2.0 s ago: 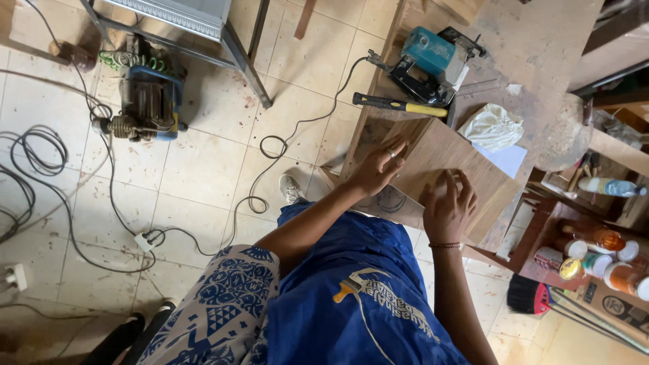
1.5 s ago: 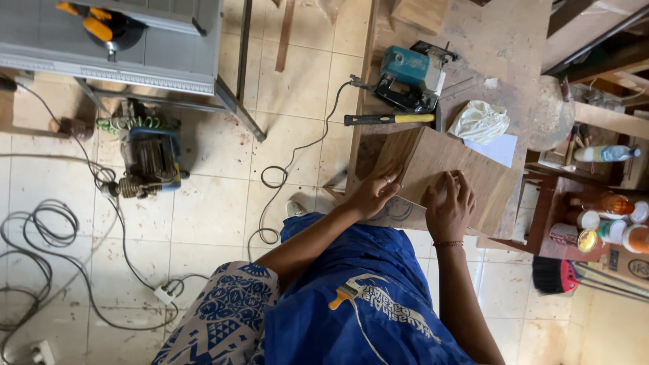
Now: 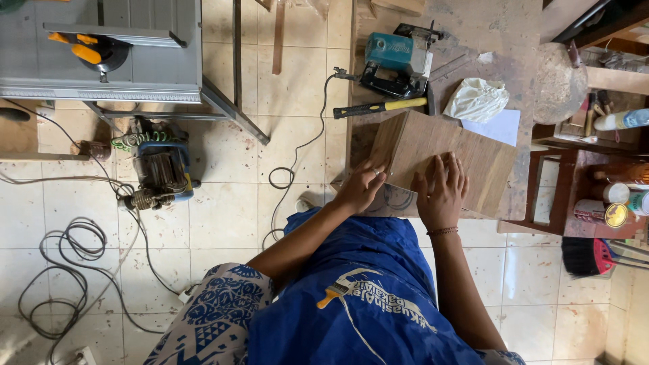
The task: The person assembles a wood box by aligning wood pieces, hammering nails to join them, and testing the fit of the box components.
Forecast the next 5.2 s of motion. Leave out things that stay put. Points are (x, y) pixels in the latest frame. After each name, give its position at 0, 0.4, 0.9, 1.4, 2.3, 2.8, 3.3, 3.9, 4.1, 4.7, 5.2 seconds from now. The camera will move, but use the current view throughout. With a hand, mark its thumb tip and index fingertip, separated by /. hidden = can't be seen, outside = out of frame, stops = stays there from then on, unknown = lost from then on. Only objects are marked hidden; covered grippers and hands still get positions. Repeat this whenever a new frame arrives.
wooden box: (446, 162) (445, 162) (451, 162) (466, 163) (439, 166) (448, 163) (456, 161) (446, 163) (445, 164) (454, 164) (457, 161)
small nail: hidden hidden hidden hidden hidden (524, 175) (515, 179) (507, 184) (509, 183) hidden hidden
left hand: (388, 172)/(388, 165) (371, 208)/(379, 199) (381, 192)/(382, 177) (406, 159)/(402, 130) (390, 160)/(384, 135) (393, 159)/(386, 135) (396, 156)/(392, 131) (393, 158)/(387, 133) (392, 157)/(386, 133) (397, 160)/(393, 136) (390, 158)/(389, 136)
right hand: (420, 175)/(438, 158) (420, 178)/(436, 159) (417, 188)/(437, 166) (525, 205)/(532, 191) (506, 189)/(510, 188) (525, 182)/(529, 179) (546, 175)/(550, 171) (504, 184)/(507, 185) (506, 184)/(506, 185) (511, 133)/(515, 127) (417, 116)/(420, 112)

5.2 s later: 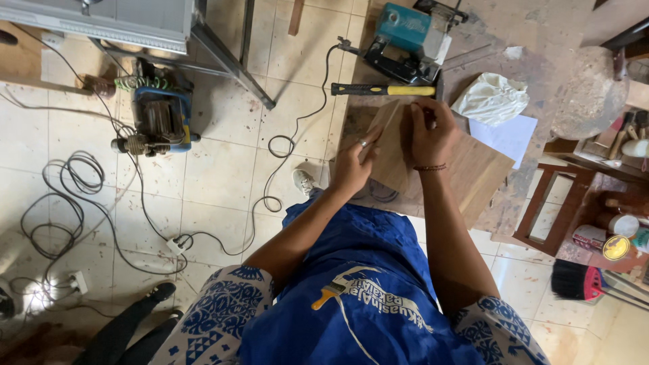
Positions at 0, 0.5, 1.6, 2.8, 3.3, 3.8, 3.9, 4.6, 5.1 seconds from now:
wooden box: (446, 164) (430, 160) (443, 164) (432, 153) (432, 155) (437, 160) (439, 159) (450, 163) (442, 162)
yellow and black hammer: (389, 90) (389, 90) (389, 90) (382, 86) (385, 85) (481, 63) (509, 64) (529, 214) (502, 202)
left hand: (376, 148)/(378, 124) (373, 147)/(375, 126) (402, 105)/(406, 96) (403, 95)/(409, 96) (404, 98)/(410, 98) (409, 101)/(408, 101) (410, 102)/(410, 101) (420, 101)/(417, 101) (417, 100)/(415, 100)
right hand: (414, 107)/(418, 103) (409, 100)/(411, 100) (407, 101)/(411, 99) (374, 91)/(371, 84) (378, 94)/(381, 81) (480, 56)/(486, 44) (513, 62)/(524, 54) (520, 176)/(532, 175) (503, 170)/(510, 167)

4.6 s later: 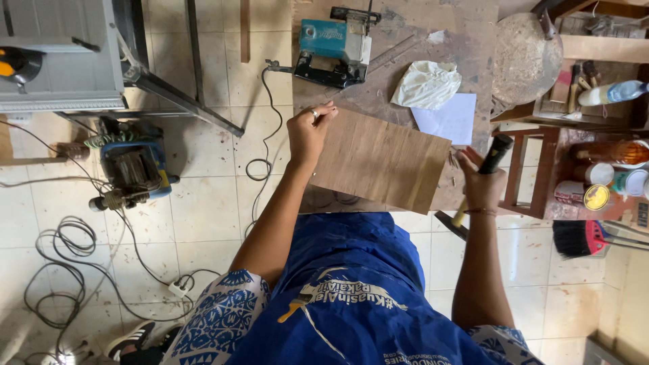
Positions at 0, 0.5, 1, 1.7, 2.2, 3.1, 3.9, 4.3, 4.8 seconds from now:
yellow and black hammer: (474, 190) (450, 182) (452, 181) (475, 224) (358, 218) (330, 196) (324, 196) (322, 197) (374, 267)
right hand: (454, 156)/(466, 152) (440, 153)/(447, 148) (442, 152)/(449, 146) (493, 192)/(479, 212) (333, 209)/(342, 210) (313, 189)/(322, 189) (315, 183)/(315, 202) (308, 182)/(315, 195) (415, 267)/(391, 252)

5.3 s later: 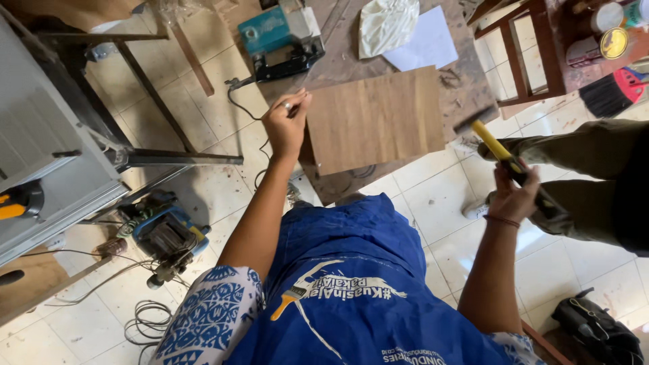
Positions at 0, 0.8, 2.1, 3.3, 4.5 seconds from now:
yellow and black hammer: (509, 162) (456, 145) (353, 116) (355, 122) (354, 125)
right hand: (535, 167)/(518, 162) (467, 145)/(458, 145) (355, 130)/(362, 122) (355, 134)/(362, 123) (352, 137)/(359, 124)

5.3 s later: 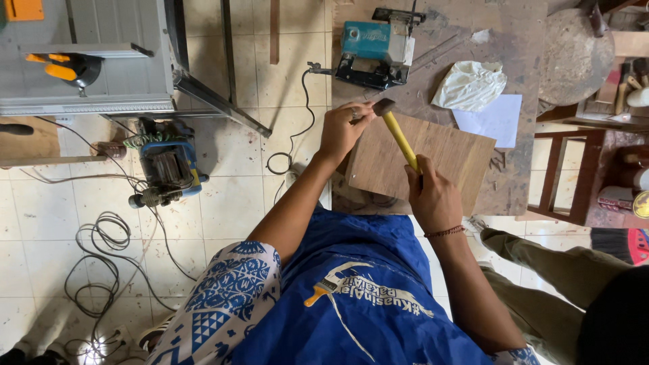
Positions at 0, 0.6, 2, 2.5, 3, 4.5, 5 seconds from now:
yellow and black hammer: (411, 160) (416, 160) (433, 150) stops
left hand: (375, 112)/(376, 111) (376, 116)/(377, 113) (353, 188)/(348, 177) (357, 189)/(346, 185) (350, 185)/(342, 190) (372, 107)/(367, 108) (375, 107)/(370, 110)
right hand: (405, 169)/(415, 161) (413, 168)/(416, 166) (432, 149)/(421, 153) stops

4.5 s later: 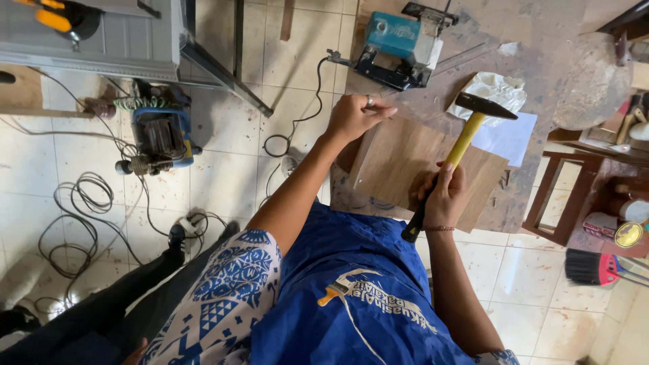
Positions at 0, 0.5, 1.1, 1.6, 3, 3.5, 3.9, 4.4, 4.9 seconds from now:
wooden box: (426, 170) (429, 172) (428, 173) (428, 177) (428, 186) (439, 183) (439, 184) (443, 184) (440, 180)
yellow and black hammer: (453, 159) (455, 161) (453, 165) (451, 165) (449, 171) (449, 172) (446, 173) (449, 173) (461, 172)
left hand: (396, 110)/(390, 109) (399, 110)/(392, 111) (365, 145)/(361, 105) (364, 195)/(356, 189) (384, 145)/(376, 125) (400, 122)/(401, 117) (402, 127)/(399, 112) (401, 123)/(399, 119) (402, 123)/(400, 120)
right hand: (452, 163)/(438, 165) (457, 166)/(442, 167) (454, 168)/(440, 171) (451, 167)/(437, 169) (450, 171)/(437, 173) (449, 171)/(434, 175) (448, 171)/(433, 173) (451, 172)/(436, 173) (451, 178)/(456, 171)

